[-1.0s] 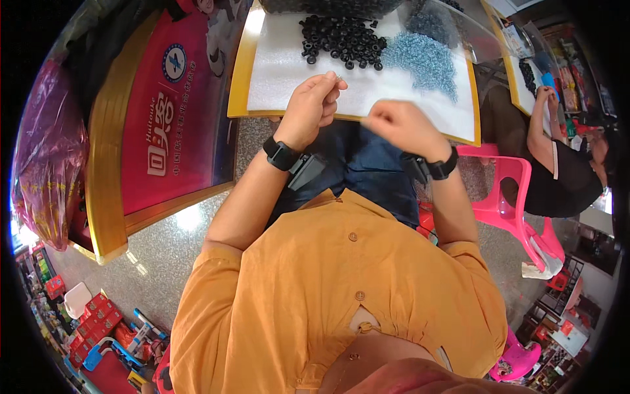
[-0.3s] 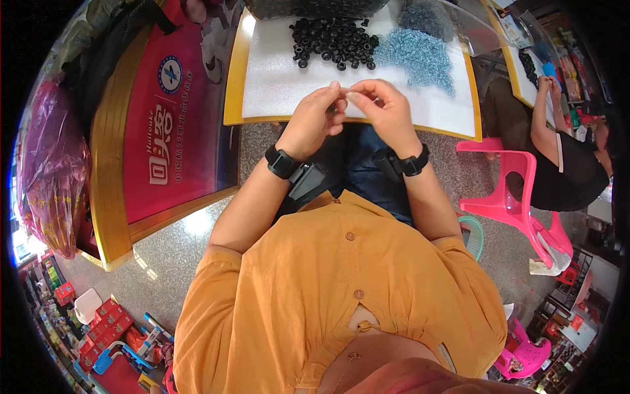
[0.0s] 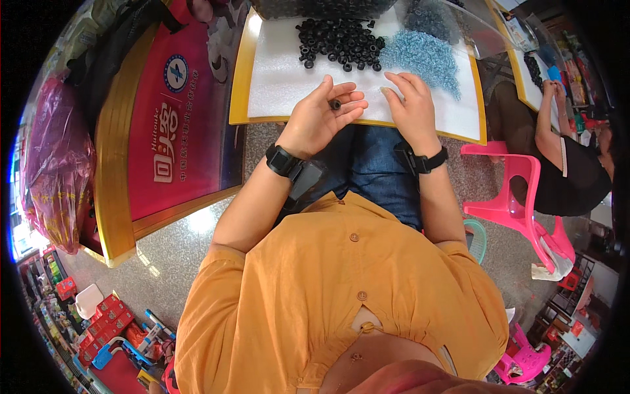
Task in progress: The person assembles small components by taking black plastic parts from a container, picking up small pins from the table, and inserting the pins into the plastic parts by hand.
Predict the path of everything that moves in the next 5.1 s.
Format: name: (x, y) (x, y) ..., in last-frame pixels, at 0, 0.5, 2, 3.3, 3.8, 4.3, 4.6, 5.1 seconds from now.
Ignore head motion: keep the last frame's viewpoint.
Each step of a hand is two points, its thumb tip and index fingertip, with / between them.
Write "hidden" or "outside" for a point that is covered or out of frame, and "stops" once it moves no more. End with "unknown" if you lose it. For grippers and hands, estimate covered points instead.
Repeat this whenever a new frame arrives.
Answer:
black plastic wheel-shaped part: (335, 104) (357, 100) (347, 93) (361, 111) (351, 98) (347, 96) (349, 96) (365, 109)
black plastic wheel-shaped part: hidden hidden hidden hidden hidden hidden (381, 62) (371, 109)
left hand: (325, 75)/(356, 87) (335, 80)/(361, 87) (344, 94)/(354, 90) (364, 120)/(367, 101) (351, 105)/(353, 90) (347, 102)/(349, 88) (349, 104)/(350, 90) (364, 117)/(371, 98)
right hand: (385, 90)/(386, 81) (359, 111)/(361, 97) (392, 87)/(389, 77) (366, 106)/(360, 108) (372, 90)/(369, 91) (375, 62)/(374, 57) (375, 65)/(376, 61) (379, 114)/(378, 102)

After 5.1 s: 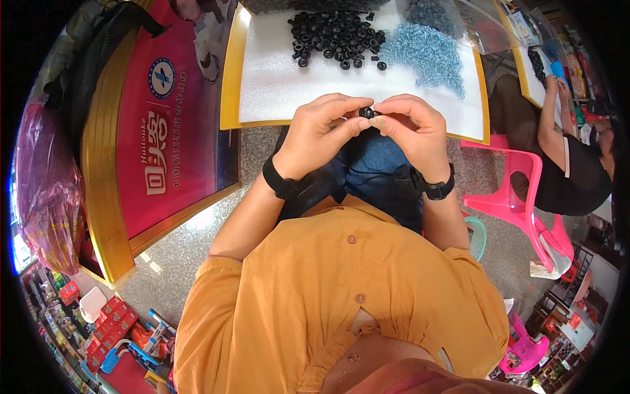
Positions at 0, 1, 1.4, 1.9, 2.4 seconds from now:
black plastic wheel-shaped part: (364, 112) (368, 126) (367, 128) (365, 119) (367, 117)
black plastic wheel-shaped part: (371, 113) (376, 127) (374, 128) (374, 119) (376, 118)
left hand: (364, 122)/(370, 101) (368, 135)/(375, 114) (369, 140)/(375, 117) (365, 129)/(371, 110) (367, 126)/(373, 107)
right hand: (379, 119)/(379, 106) (382, 129)/(378, 117) (382, 129)/(364, 119) (377, 123)/(374, 110) (379, 121)/(375, 106)

